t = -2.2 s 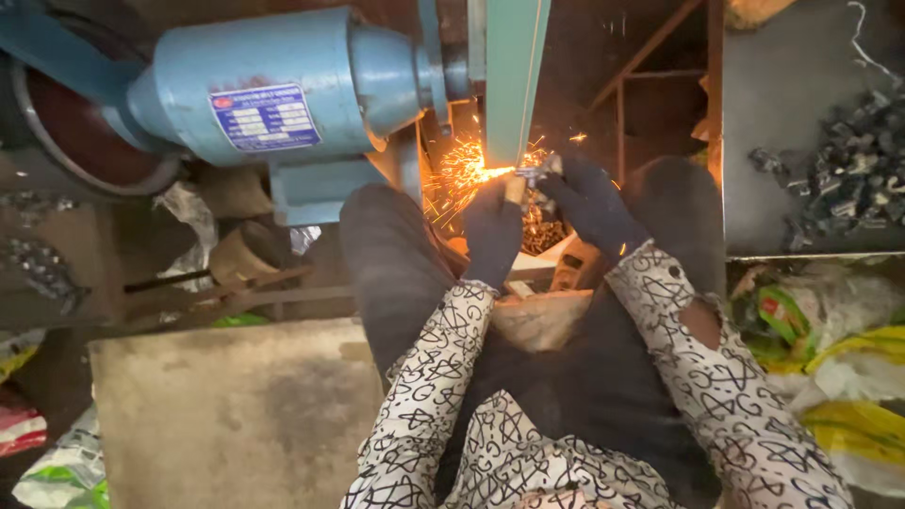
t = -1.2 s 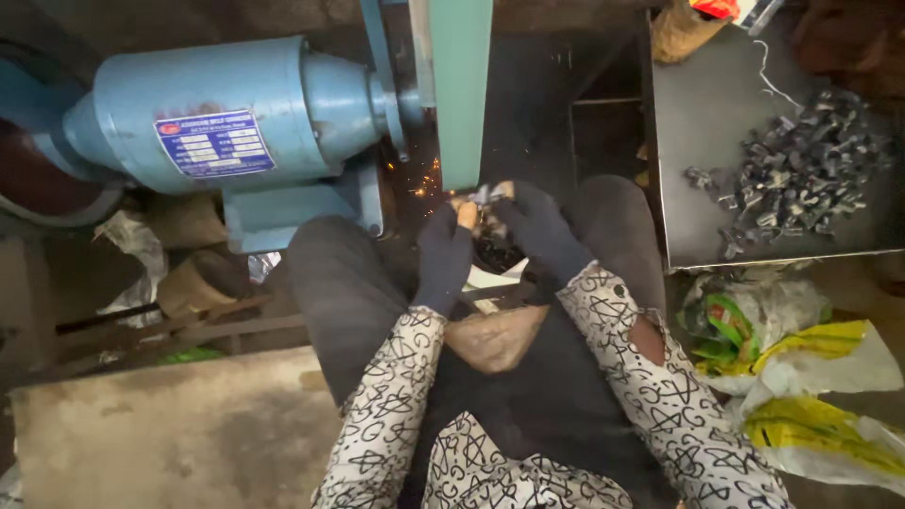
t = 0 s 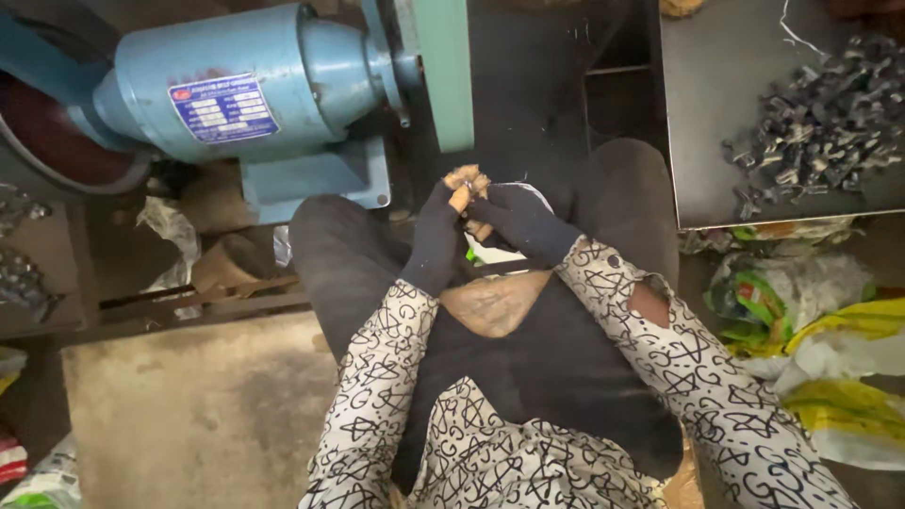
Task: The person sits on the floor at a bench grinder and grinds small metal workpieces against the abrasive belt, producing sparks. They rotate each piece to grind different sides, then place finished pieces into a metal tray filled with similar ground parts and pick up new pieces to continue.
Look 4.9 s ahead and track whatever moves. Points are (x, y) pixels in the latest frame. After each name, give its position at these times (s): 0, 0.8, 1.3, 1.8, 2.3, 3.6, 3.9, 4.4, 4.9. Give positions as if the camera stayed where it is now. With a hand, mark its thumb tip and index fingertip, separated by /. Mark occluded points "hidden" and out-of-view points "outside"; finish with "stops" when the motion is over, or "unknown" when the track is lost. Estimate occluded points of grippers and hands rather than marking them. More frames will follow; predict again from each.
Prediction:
small metal workpiece: (471, 191) (467, 164) (482, 155) (470, 174) (486, 159) (480, 155) hidden hidden hidden
left hand: (461, 189)/(470, 173) (462, 173)/(465, 176) (475, 173)/(478, 177) (467, 181)/(476, 170) (471, 182)/(472, 182) (469, 182)/(467, 172) (514, 236)/(499, 215) (504, 232)/(493, 219) (460, 168)/(485, 169)
right hand: (471, 205)/(468, 216) (472, 178)/(470, 184) (487, 174)/(481, 171) (488, 186)/(482, 182) (492, 164)/(496, 170) (502, 168)/(500, 157) (714, 151)/(732, 137) (695, 105)/(719, 89) (499, 179)/(491, 164)

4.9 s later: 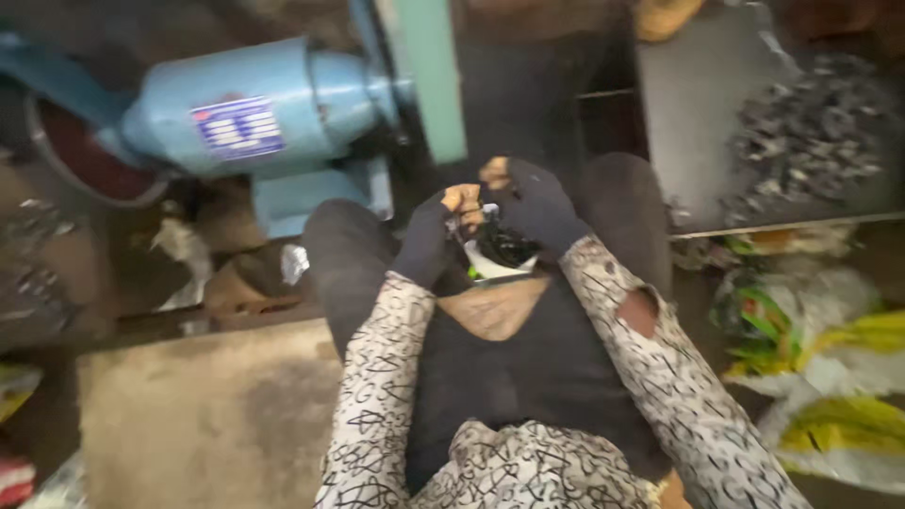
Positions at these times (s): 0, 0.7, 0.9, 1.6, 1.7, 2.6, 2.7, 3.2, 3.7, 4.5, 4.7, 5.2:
small metal workpiece: (489, 180) (462, 191) (463, 180) (478, 176) (478, 175) (466, 176) (465, 177) (479, 187) (480, 194) (477, 179) (480, 171) hidden
small metal workpiece: (677, 212) (677, 212) (677, 212) (677, 212) (677, 212) (677, 212) (677, 212) (677, 212) (677, 212) (677, 212) (677, 212) (602, 199)
left hand: (455, 182)/(479, 183) (449, 189)/(456, 186) (457, 194)/(464, 186) (469, 190)/(470, 190) (473, 188)/(476, 194) (454, 182)/(464, 186) (458, 184)/(467, 188) (469, 198)/(471, 179) (458, 199)/(465, 186) (465, 189)/(467, 187) (468, 192)/(466, 185) (505, 237)/(502, 220)
right hand: (491, 191)/(483, 177) (467, 206)/(462, 214) (472, 191)/(469, 200) (483, 189)/(477, 190) (484, 187)/(476, 189) (477, 178)/(483, 179) (478, 179)/(480, 178) (497, 197)/(495, 179) (495, 210)/(490, 186) (489, 181)/(482, 186) (493, 178)/(490, 176) (664, 185)/(681, 163)

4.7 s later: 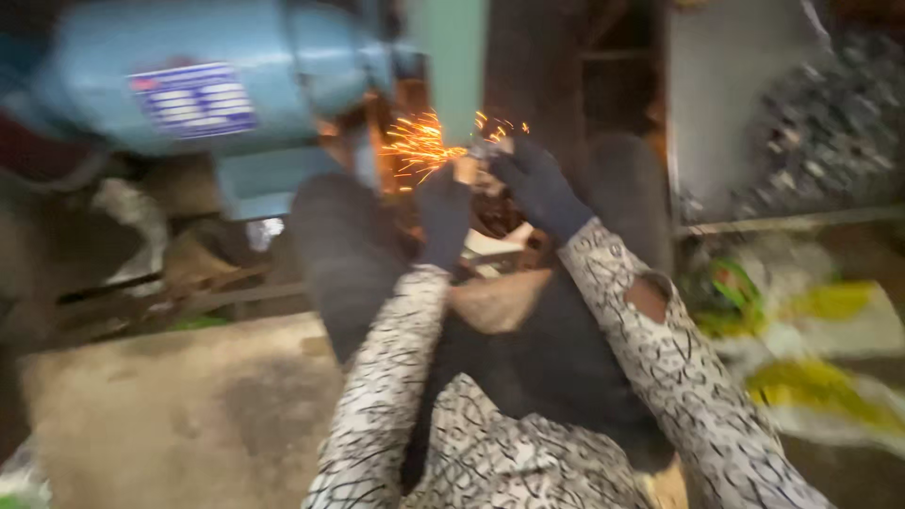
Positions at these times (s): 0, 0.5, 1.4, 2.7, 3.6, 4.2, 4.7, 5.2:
small metal workpiece: (689, 205) (616, 191) (461, 160) (471, 171) (494, 164) (469, 157) (485, 156) hidden
left hand: (467, 173)/(464, 164) (504, 222)/(500, 201) (458, 174)/(468, 164) (466, 177)/(476, 164) (480, 173)/(477, 164) (450, 176)/(447, 167) (464, 175)/(465, 177) (505, 227)/(493, 209)
right hand: (499, 161)/(494, 158) (676, 172)/(697, 149) (471, 180)/(462, 186) (481, 184)/(484, 186) (503, 170)/(497, 163) (475, 165)/(470, 165) (497, 174)/(498, 170) (737, 103)/(751, 94)

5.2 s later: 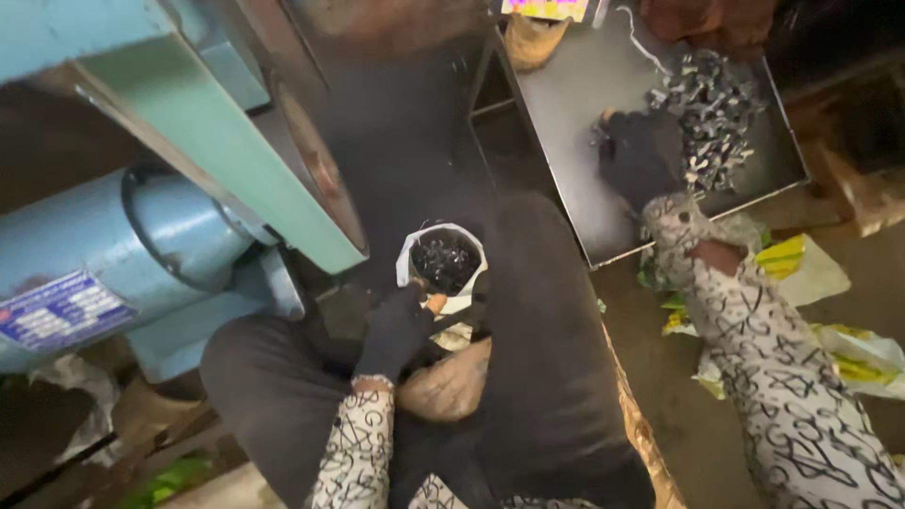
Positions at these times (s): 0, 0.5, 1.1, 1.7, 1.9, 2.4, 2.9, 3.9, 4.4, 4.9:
small metal workpiece: hidden (409, 245) (371, 259) (380, 259) (385, 251) (379, 272) (393, 251) (384, 251) hidden hidden
left hand: (437, 303)/(422, 286) (381, 271)/(403, 266) (367, 275)/(372, 264) (374, 277)/(376, 269) (385, 268)/(390, 267) (379, 281)/(385, 264) (383, 264)/(392, 265) (367, 270)/(370, 275) (401, 291)/(396, 278) (430, 288)/(425, 272)
right hand: (608, 135)/(616, 124) (427, 270)/(407, 246) (385, 276)/(378, 275) (393, 274)/(388, 267) (395, 262)/(384, 262) (395, 280)/(389, 281) (405, 251)/(407, 251) (390, 262)/(390, 264) (474, 230)/(474, 223) (547, 152)/(555, 154)

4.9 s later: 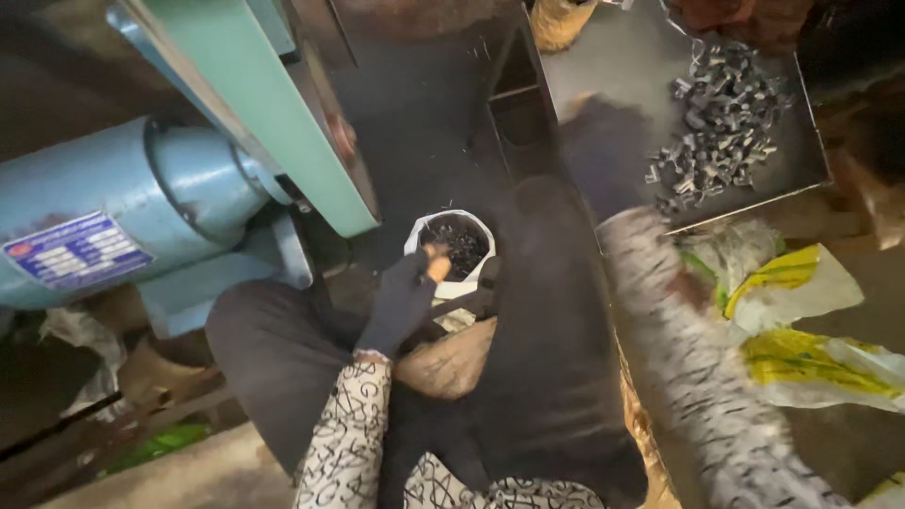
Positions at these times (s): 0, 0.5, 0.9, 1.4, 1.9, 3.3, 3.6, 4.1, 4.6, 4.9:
small metal workpiece: hidden (393, 259) (391, 232) (399, 224) (395, 240) (388, 227) (395, 228) hidden hidden hidden
left hand: (438, 265)/(435, 250) (376, 253)/(385, 237) (381, 244)/(389, 237) (395, 245)/(395, 240) (391, 247)/(395, 234) (376, 243)/(375, 240) (383, 249)/(383, 241) (429, 283)/(420, 266) (398, 247)/(423, 246) (368, 254)/(383, 239)
right hand: (566, 135)/(575, 138) (399, 280)/(397, 281) (397, 242)/(402, 247) (407, 241)/(402, 236) (408, 247)/(406, 239) (397, 238)/(394, 239) (408, 237)/(403, 237) (547, 152)/(571, 129) (429, 255)/(418, 242) (410, 267)/(408, 275)

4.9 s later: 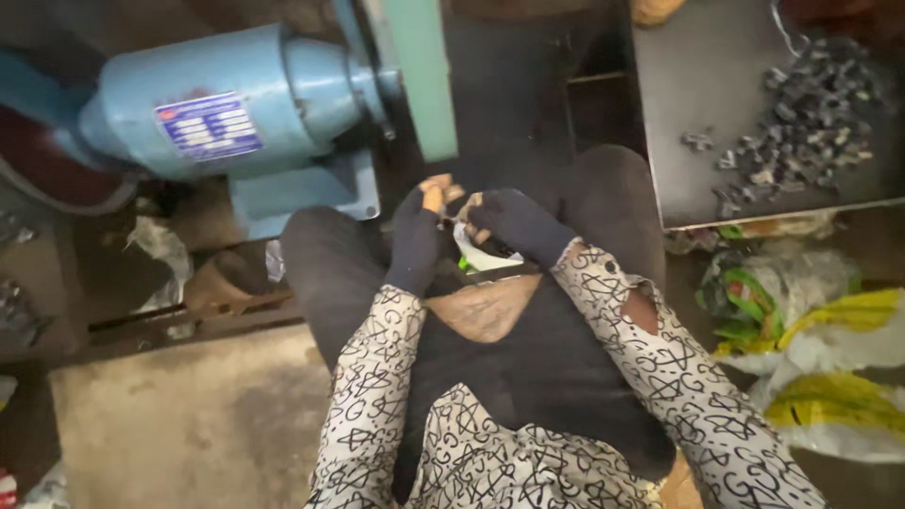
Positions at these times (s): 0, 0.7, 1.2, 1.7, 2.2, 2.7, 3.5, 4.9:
small metal workpiece: (451, 216) (455, 174) (468, 167) (459, 184) (476, 171) (464, 192) (481, 176) hidden
small metal workpiece: (697, 140) (697, 140) (697, 140) (697, 140) (697, 140) (697, 140) (697, 140) (453, 173)
left hand: (435, 194)/(450, 185) (448, 181)/(455, 185) (466, 185)/(472, 186) (453, 190)/(461, 180) (459, 189)/(465, 186) (452, 196)/(447, 179) (467, 200)/(466, 198) (449, 182)/(447, 175)
right hand: (472, 211)/(469, 220) (461, 190)/(460, 197) (474, 181)/(463, 183) (471, 198)/(467, 193) (485, 174)/(481, 176) (475, 206)/(468, 210) (522, 171)/(516, 157) (461, 191)/(461, 192)

